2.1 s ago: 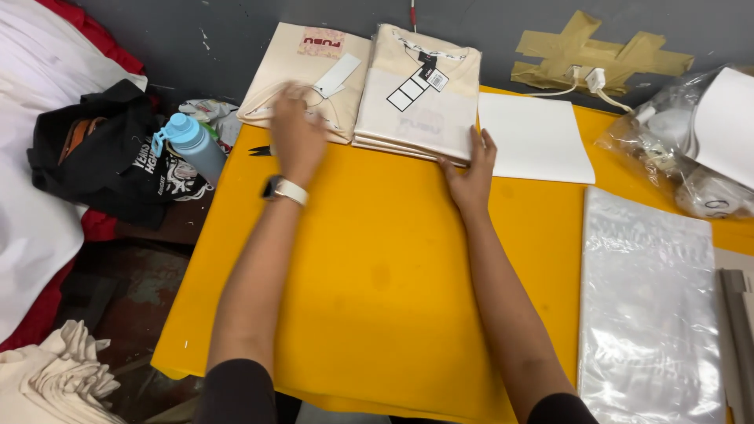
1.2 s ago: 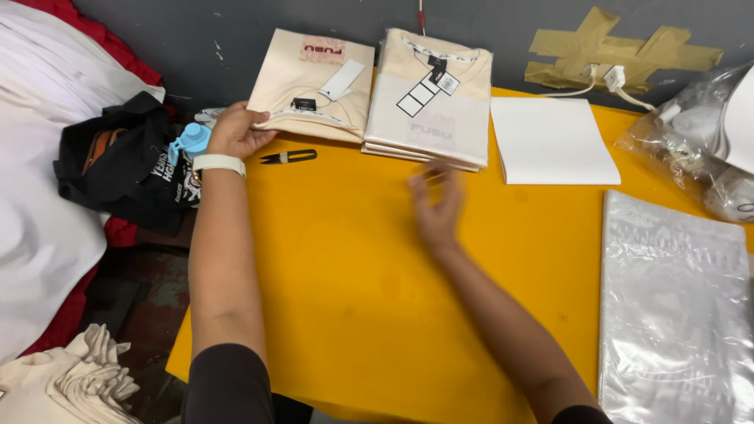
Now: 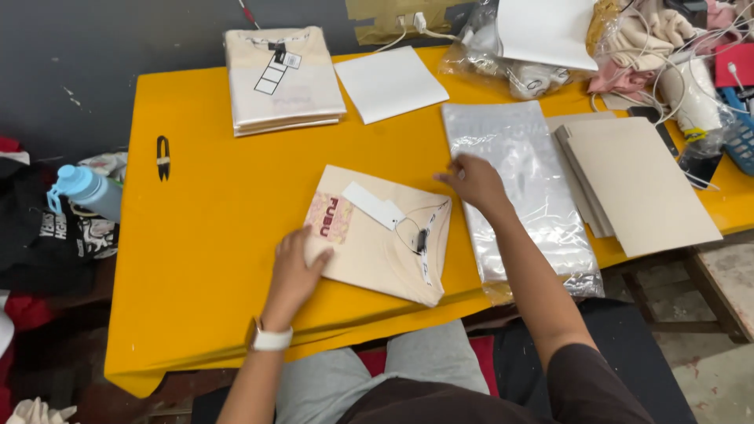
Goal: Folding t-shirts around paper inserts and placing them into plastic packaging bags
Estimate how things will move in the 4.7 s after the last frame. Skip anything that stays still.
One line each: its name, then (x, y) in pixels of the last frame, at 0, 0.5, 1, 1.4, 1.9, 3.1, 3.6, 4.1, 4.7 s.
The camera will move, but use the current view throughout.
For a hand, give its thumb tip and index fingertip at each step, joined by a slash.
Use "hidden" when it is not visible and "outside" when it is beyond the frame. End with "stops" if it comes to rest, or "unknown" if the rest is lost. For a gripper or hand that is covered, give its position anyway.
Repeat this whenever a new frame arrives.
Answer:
cream FUBU t-shirt: (379, 233) (393, 247) (393, 247) (393, 247) (393, 247) (390, 236) (362, 253) (351, 248) (346, 244)
white paper sheet: (390, 84) (396, 81) (377, 70) (415, 153) (257, 193) (248, 289) (240, 261) (233, 263) (241, 266)
left hand: (331, 251)/(312, 228) (299, 225)/(295, 212) (298, 181)/(301, 177) (296, 201)/(246, 139) (220, 258)/(213, 239) (146, 333)/(179, 307) (299, 286)/(286, 250) (279, 278)/(284, 246) (220, 280)/(184, 288)
right hand: (435, 179)/(451, 172) (373, 125)/(378, 122) (399, 72)/(401, 70) (388, 62)/(391, 61) (346, 198)/(350, 170) (392, 218)/(392, 193) (362, 232)/(360, 207) (346, 229)/(344, 204) (356, 226)/(364, 207)

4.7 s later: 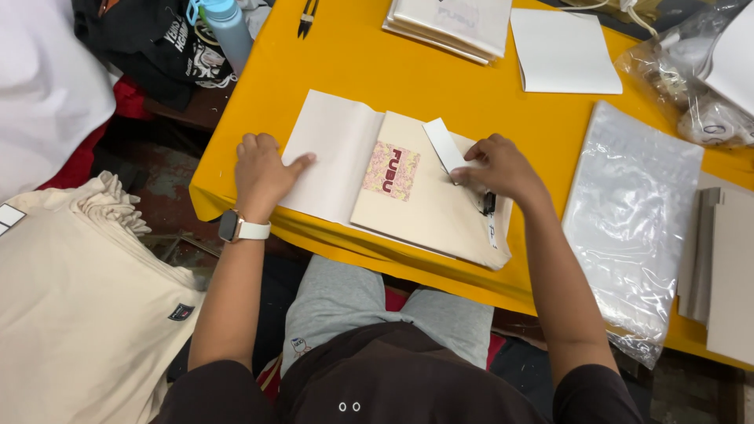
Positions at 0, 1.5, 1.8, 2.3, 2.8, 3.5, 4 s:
cream FUBU t-shirt: (434, 188) (459, 192) (458, 189) (455, 190) (453, 195) (451, 197) (459, 194)
white paper sheet: (333, 157) (422, 171) (425, 175) (421, 178) (419, 181) (418, 185) (430, 168)
left hand: (310, 159)/(275, 149) (399, 153)/(385, 138) (425, 184)/(425, 156) (420, 148)/(408, 123) (438, 193)/(432, 156) (410, 152)/(404, 125) (574, 146)/(576, 141)
right hand: (454, 176)/(470, 163) (429, 239)/(429, 209) (439, 243)/(442, 198) (423, 231)/(427, 180) (471, 208)/(481, 153) (413, 225)/(429, 161) (444, 203)/(467, 182)

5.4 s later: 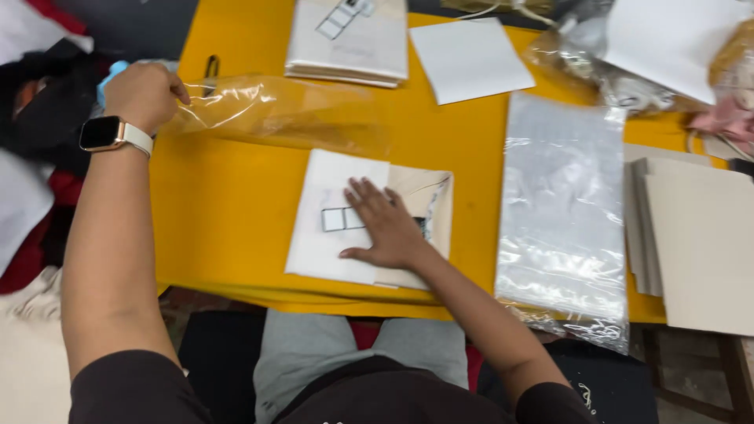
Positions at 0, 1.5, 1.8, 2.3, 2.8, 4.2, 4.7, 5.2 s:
white paper sheet: (337, 216) (337, 226) (342, 239) (337, 225) stops
clear plastic bag: (277, 112) (206, 185) (219, 181) (188, 205) (229, 148) (237, 140) (225, 136) (245, 135)
left hand: (161, 99)/(188, 101) (313, 234)/(322, 175) (346, 217)/(338, 165) (288, 210)/(257, 176) (298, 156)/(299, 158) (304, 162)/(300, 154) (279, 153)/(278, 144) (306, 143)/(312, 134)
right hand: (340, 256)/(345, 190) (352, 186)/(354, 148) (351, 187)/(348, 144) (352, 189)/(351, 150) (351, 186)/(352, 136) (349, 187)/(342, 138) (349, 188)/(343, 140) (349, 188)/(345, 134)

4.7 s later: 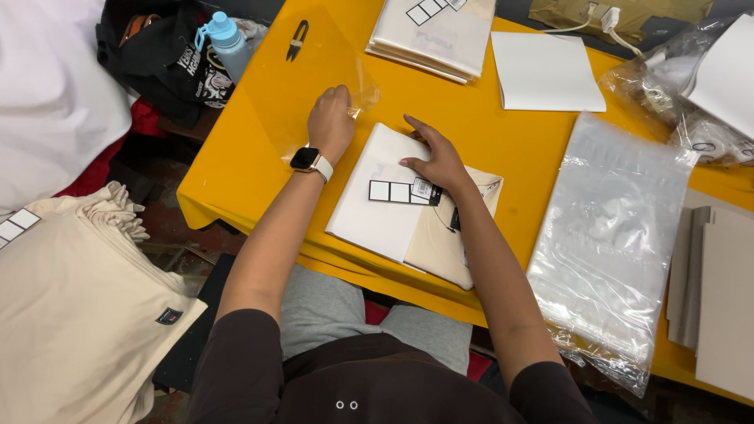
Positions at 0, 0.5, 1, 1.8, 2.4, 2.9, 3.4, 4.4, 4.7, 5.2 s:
cream FUBU t-shirt: (412, 206) (413, 206) (413, 207) (414, 210) (417, 209) (415, 211) (421, 207) (386, 183) (377, 177) (392, 183)
white paper sheet: (379, 194) (380, 194) (380, 199) (383, 196) (384, 197) (382, 199) (393, 195) (361, 159) (351, 150) (357, 185)
clear plastic bag: (309, 80) (325, 85) (335, 95) (307, 147) (308, 148) (309, 156) (360, 177) (378, 177) (392, 194) (414, 186)
left hand: (343, 116)/(345, 107) (368, 114)/(376, 106) (360, 172)/(389, 149) (359, 259)/(363, 259) (333, 247)/(332, 248) (374, 265)/(377, 269) (433, 272)/(441, 271) (426, 280)/(439, 278) (440, 332)/(452, 329) (320, 229)/(318, 205)
right hand: (400, 162)/(406, 115) (400, 162)/(410, 109) (401, 163)/(401, 137) (403, 160)/(403, 148) (405, 158)/(400, 151) (414, 157)/(404, 151) (463, 162)/(456, 156) (436, 239)/(438, 234) (426, 224)/(407, 211) (596, 243)/(558, 213)

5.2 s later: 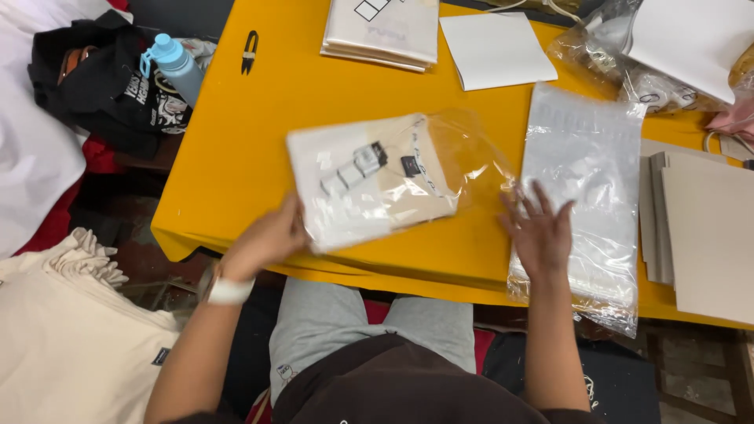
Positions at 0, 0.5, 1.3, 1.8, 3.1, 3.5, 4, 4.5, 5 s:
cream FUBU t-shirt: (372, 180) (378, 210) (385, 130) (399, 132) (390, 146) (395, 137) (404, 134) (404, 132) (405, 163)
white paper sheet: (338, 188) (361, 243) (369, 174) (392, 109) (386, 124) (392, 120) (400, 119) (401, 115) (403, 143)
clear plastic bag: (395, 179) (382, 202) (388, 126) (401, 142) (393, 173) (399, 164) (404, 163) (407, 158) (407, 189)
thin adhesive backing strip: hidden hidden hidden hidden (420, 265) (431, 252) (437, 252) (523, 422) (503, 387)
left hand: (309, 239)/(303, 215) (366, 120)/(359, 131) (293, 60)/(301, 57) (342, 179)/(352, 169) (374, 210)/(383, 176) (384, 208)/(389, 173) (392, 203)/(397, 167) (378, 210)/(390, 174) (351, 304)/(380, 241)
right hand: (574, 204)/(535, 182) (457, 173)/(446, 176) (489, 56)/(471, 60) (469, 180)/(465, 162) (359, 268)/(356, 264) (351, 259)/(353, 249) (388, 269)/(383, 268) (514, 332)/(510, 326) (466, 261)/(452, 234)

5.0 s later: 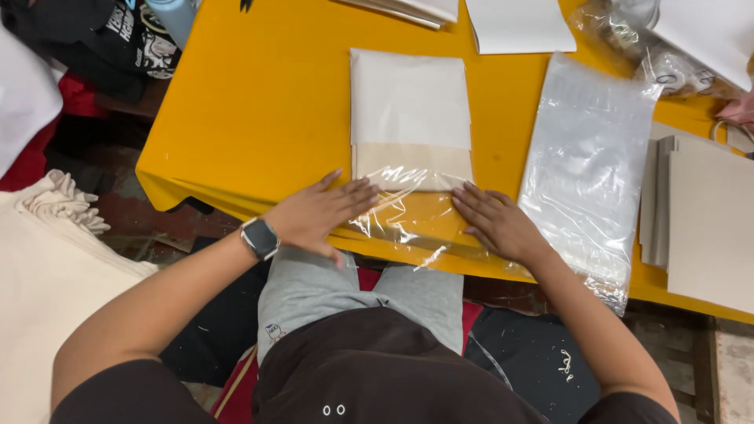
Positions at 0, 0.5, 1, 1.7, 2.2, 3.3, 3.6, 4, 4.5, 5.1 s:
cream FUBU t-shirt: (410, 120) (414, 132) (413, 129) (409, 128) (408, 128) (405, 124) (406, 126) (400, 149) (397, 156) (396, 159)
white paper sheet: (410, 98) (414, 109) (412, 106) (407, 106) (406, 105) (403, 102) (405, 104) (403, 127) (402, 130) (401, 136)
clear plastic bag: (410, 147) (414, 134) (414, 128) (409, 128) (407, 127) (405, 123) (406, 126) (401, 148) (398, 153) (396, 157)
left hand: (342, 263)/(377, 201) (357, 192)/(371, 185) (351, 159)/(354, 162) (353, 154)/(351, 153) (348, 152)/(350, 151) (342, 139)/(340, 137) (349, 128)/(340, 105) (400, 184)/(399, 140) (399, 195)/(407, 124) (384, 104)/(371, 68)
right hand: (463, 228)/(452, 199) (485, 180)/(474, 188) (486, 159)/(474, 168) (492, 155)/(479, 165) (490, 150)/(477, 161) (473, 142)/(466, 158) (473, 146)/(466, 160) (455, 211)/(457, 212) (416, 139)/(412, 105) (447, 117)/(460, 91)

